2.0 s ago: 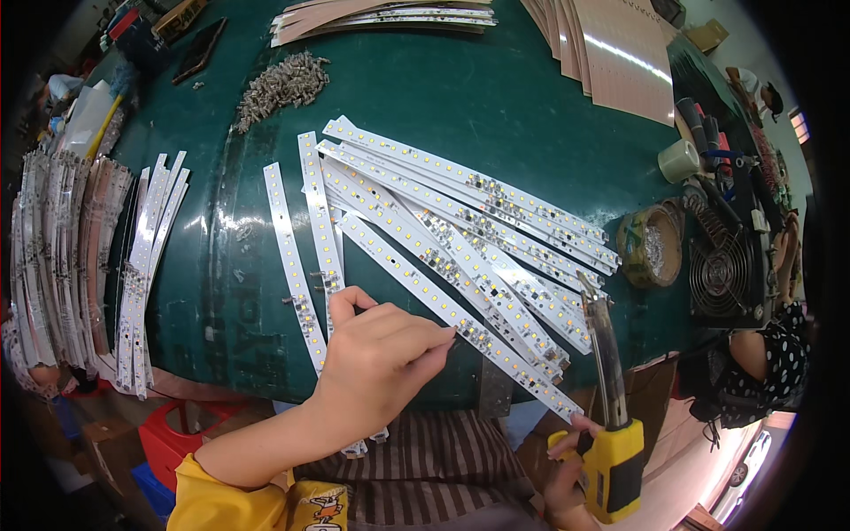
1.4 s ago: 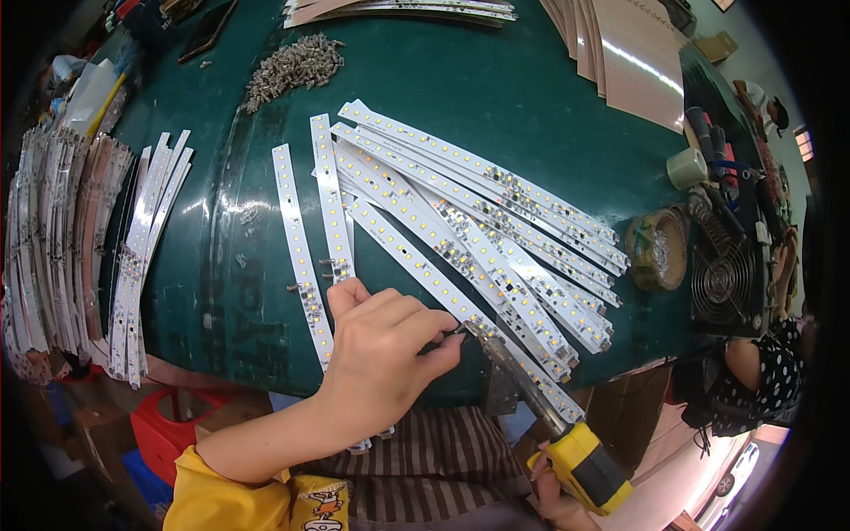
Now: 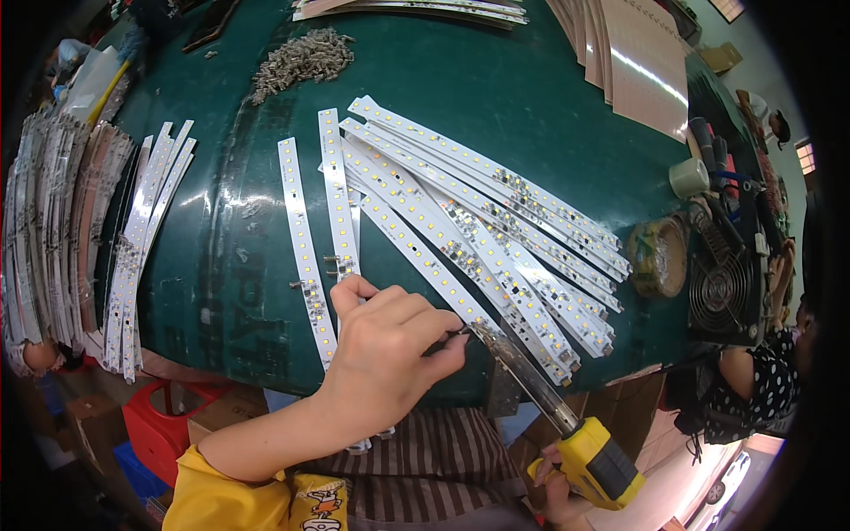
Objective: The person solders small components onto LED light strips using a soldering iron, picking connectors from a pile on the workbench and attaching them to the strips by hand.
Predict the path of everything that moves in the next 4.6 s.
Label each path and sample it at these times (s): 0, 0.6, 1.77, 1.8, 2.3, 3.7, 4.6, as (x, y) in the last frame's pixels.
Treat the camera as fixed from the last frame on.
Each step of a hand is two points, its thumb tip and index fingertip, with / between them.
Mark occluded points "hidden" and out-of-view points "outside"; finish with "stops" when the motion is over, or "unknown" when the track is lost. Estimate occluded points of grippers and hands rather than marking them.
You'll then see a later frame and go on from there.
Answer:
yellow soldering gun: (584, 441) (597, 445) (532, 427) (530, 426) (622, 410) (610, 365) (600, 419)
white LED strip: (462, 304) (462, 304) (395, 304) (394, 305) (420, 361) stops
small metal connector: (465, 329) (466, 329) (393, 295) (393, 294) (386, 297) hidden hidden
small metal connector: hidden hidden hidden hidden (269, 97) (447, 282) (456, 307)
left hand: (453, 342)/(451, 333) (455, 343)/(449, 334) (270, 190)/(264, 165) (265, 168)/(259, 144) (266, 102)/(258, 100) (440, 290)/(440, 274) (445, 316)/(447, 304)
right hand: (554, 473)/(554, 456) (552, 467)/(554, 441) (457, 441)/(500, 415) (455, 441)/(502, 415) (513, 434)/(563, 399) (537, 390)/(594, 372) (525, 429)/(578, 419)

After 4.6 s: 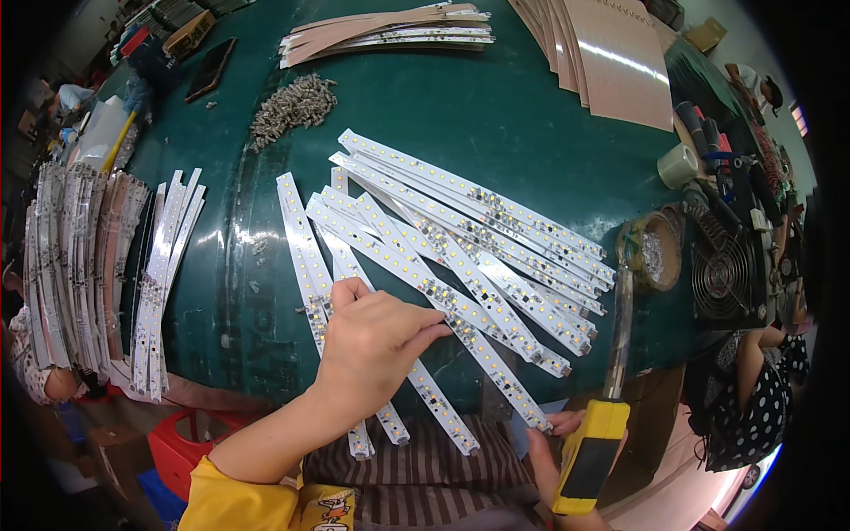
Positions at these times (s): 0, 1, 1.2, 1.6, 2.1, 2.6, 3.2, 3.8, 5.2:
yellow soldering gun: (606, 421) (578, 421) (578, 418) (580, 418) (589, 421) (575, 423) (576, 418) (587, 422) (544, 437)
white LED strip: (436, 300) (434, 303) (434, 303) (434, 303) (434, 303) (434, 303) (434, 303) (434, 303) (387, 333)
white LED strip: hidden hidden hidden hidden hidden hidden (437, 287) (437, 287) (414, 293)
small metal connector: (446, 321) (448, 322) (449, 321) (449, 321) (449, 320) (444, 326) (445, 324) (445, 325) (377, 326)
left hand: (438, 330)/(437, 320) (438, 334)/(430, 329) (440, 333)/(430, 328) (440, 334)/(432, 326) (435, 334)/(432, 328) (437, 343)/(429, 328) (435, 337)/(428, 328) (435, 338)/(427, 329) (383, 281)/(381, 267)
right hand: (532, 436)/(582, 422) (553, 466)/(551, 445) (554, 460)/(554, 434) (554, 461)/(553, 434) (562, 460)/(561, 433) (546, 454)/(543, 448) (555, 460)/(551, 444) (569, 463)/(561, 439) (470, 469)/(506, 436)

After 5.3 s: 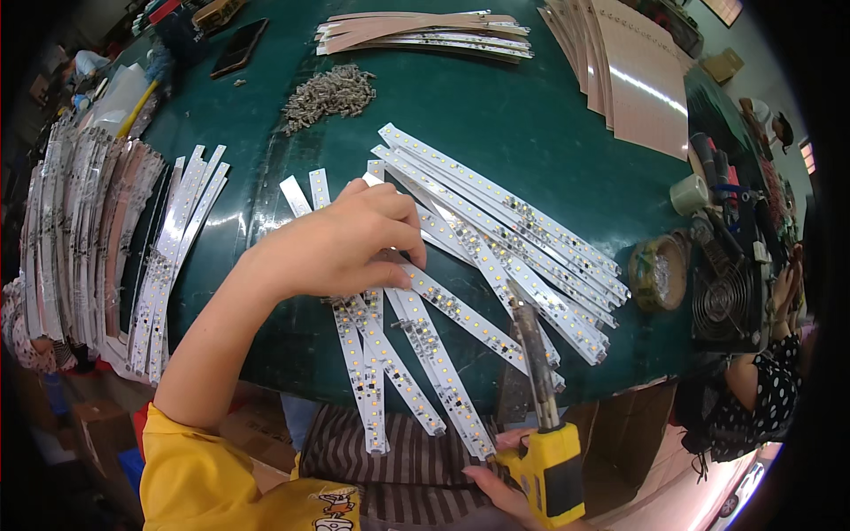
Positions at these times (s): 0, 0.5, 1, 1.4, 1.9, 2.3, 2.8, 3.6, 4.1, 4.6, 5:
yellow soldering gun: (554, 445) (643, 423) (639, 419) (636, 414) (640, 416) (639, 418) (642, 417) (597, 423) (590, 428) stops
white LED strip: (434, 295) (476, 305) (465, 296) (465, 296) (465, 296) (465, 296) (465, 296) (462, 307) stops
small metal connector: hidden hidden hidden (312, 139) (310, 144) (302, 143) (306, 137) (470, 317) (463, 320) (459, 319) (455, 321)
left hand: (405, 284)/(405, 270) (471, 286)/(469, 284) (305, 148)/(303, 142) (309, 146)/(302, 144) (301, 151)/(290, 144) (299, 151)/(295, 142) (295, 142)/(295, 133) (455, 330)/(459, 321) (450, 336)/(458, 320) (449, 332)/(456, 319) (445, 337)/(453, 326)
right hand: (480, 466)/(511, 440) (551, 442)/(599, 413) (559, 436)/(576, 418) (558, 435)/(575, 418) (564, 434)/(579, 420) (565, 436)/(578, 423) (569, 434)/(582, 421) (533, 435)/(557, 414) (532, 437)/(555, 417) stops

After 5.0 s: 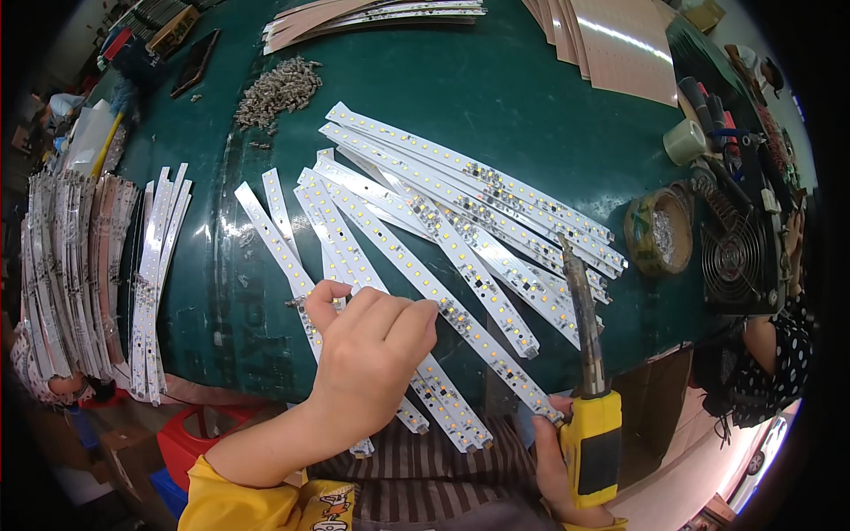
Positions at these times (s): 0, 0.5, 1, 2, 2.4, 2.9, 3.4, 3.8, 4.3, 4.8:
yellow soldering gun: (596, 413) (599, 409) (568, 430) (627, 429) (634, 413) (557, 424) (610, 386) (568, 338) (582, 372) (591, 410)
white LED strip: (441, 297) (444, 296) (441, 292) (441, 292) (445, 290) (404, 301) (405, 307) (405, 307) hidden hidden
white LED strip: (449, 242) (449, 242) (449, 242) (449, 242) (449, 242) (449, 242) (449, 242) (449, 242) (449, 250) (448, 286)
small metal connector: (437, 307) (439, 305) (446, 308) (455, 307) (449, 309) (405, 307) (401, 312) hidden hidden hidden
small metal connector: hidden hidden hidden hidden hidden (264, 146) (277, 139) (399, 247) (433, 285) (451, 298)
left hand: (422, 326)/(428, 314) (418, 327)/(427, 308) (426, 324)/(424, 315) (429, 323)/(431, 315) (419, 332)/(416, 316) (258, 157)/(252, 138) (276, 143)/(271, 137) (385, 252)/(386, 237) (426, 296)/(423, 281) (439, 313)/(438, 304)
right hand: (536, 427)/(559, 403) (542, 426)/(563, 402) (540, 451)/(548, 433) (556, 457)/(582, 416) (554, 422)/(598, 395) (491, 444)/(540, 403) (527, 413)/(579, 383) (520, 379)/(571, 352) (541, 398)/(588, 378) (544, 427)/(594, 405)

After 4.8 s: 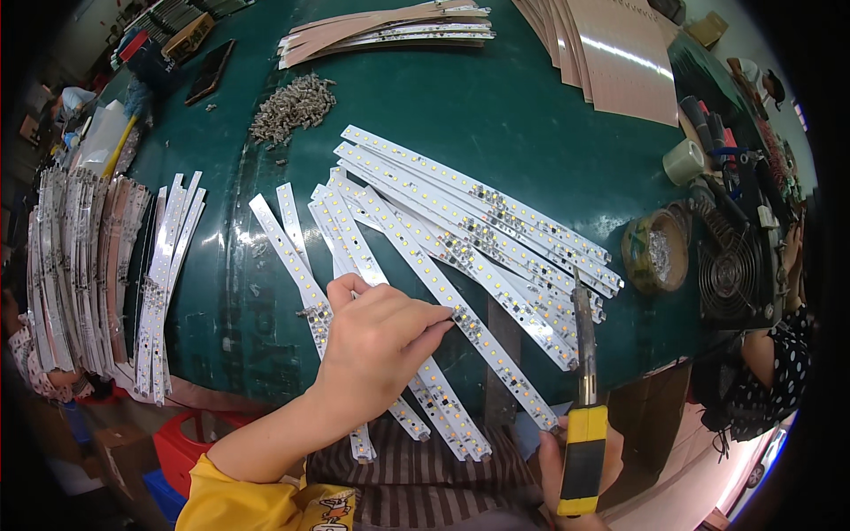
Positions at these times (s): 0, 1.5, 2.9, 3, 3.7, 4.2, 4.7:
yellow soldering gun: (587, 423) (567, 426) (581, 414) (591, 418) (703, 346) (634, 408) (629, 414)
white LED strip: (452, 301) (443, 299) (443, 299) (443, 299) (443, 299) (461, 298) (421, 303)
small metal connector: (454, 313) (444, 319) (439, 319) (438, 319) (438, 319) (448, 310) (417, 327)
left hand: (442, 327)/(441, 318) (435, 333)/(429, 321) (435, 335)/(430, 320) (436, 337)/(429, 320) (424, 342)/(415, 316) (420, 341)/(419, 319) (334, 332)/(326, 308)
right hand: (541, 440)/(590, 418) (525, 461)/(539, 442) (546, 455)/(545, 438) (551, 454)/(549, 436) (666, 393)/(680, 374) (541, 439)/(586, 413) (517, 441)/(532, 419)

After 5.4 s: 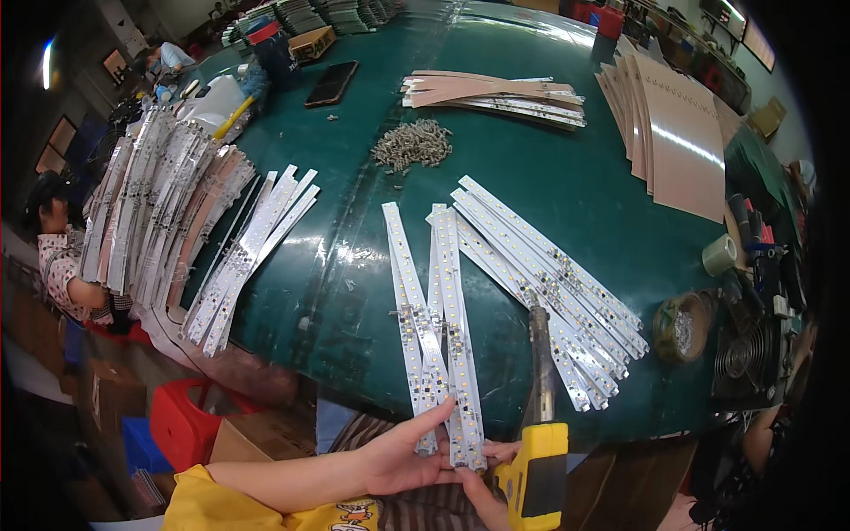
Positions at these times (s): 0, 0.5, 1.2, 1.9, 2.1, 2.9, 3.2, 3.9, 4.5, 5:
yellow soldering gun: (543, 442) (573, 432) (646, 392) (679, 412) (655, 368) (637, 343) (599, 339) (647, 359) (609, 478) (635, 459)
white LED strip: (412, 345) (398, 326) hidden hidden hidden hidden hidden hidden hidden hidden
white LED strip: hidden hidden (503, 300) (503, 300) (503, 300) (506, 309) (504, 310) (507, 337) (460, 374) (490, 355)
white LED strip: hidden hidden (521, 301) (521, 301) (521, 301) (521, 301) (522, 305) (518, 327) (516, 336) (515, 344)
left hand: (449, 402)/(484, 430) (449, 447)/(454, 448) (214, 352)/(219, 353) (186, 313)/(165, 333) (322, 337)/(316, 310) (481, 316)/(494, 291) (483, 315)/(495, 296) (481, 332)/(495, 318) (434, 357)/(457, 343) (460, 339)/(489, 311)
right hand: (465, 473)/(489, 453) (471, 485)/(502, 456) (573, 444)/(600, 403) (568, 455)/(633, 428) (570, 418)/(633, 389) (590, 391)/(626, 368) (566, 403)/(610, 367) (591, 413)/(641, 386) (554, 476)/(573, 470) (566, 462)/(601, 444)

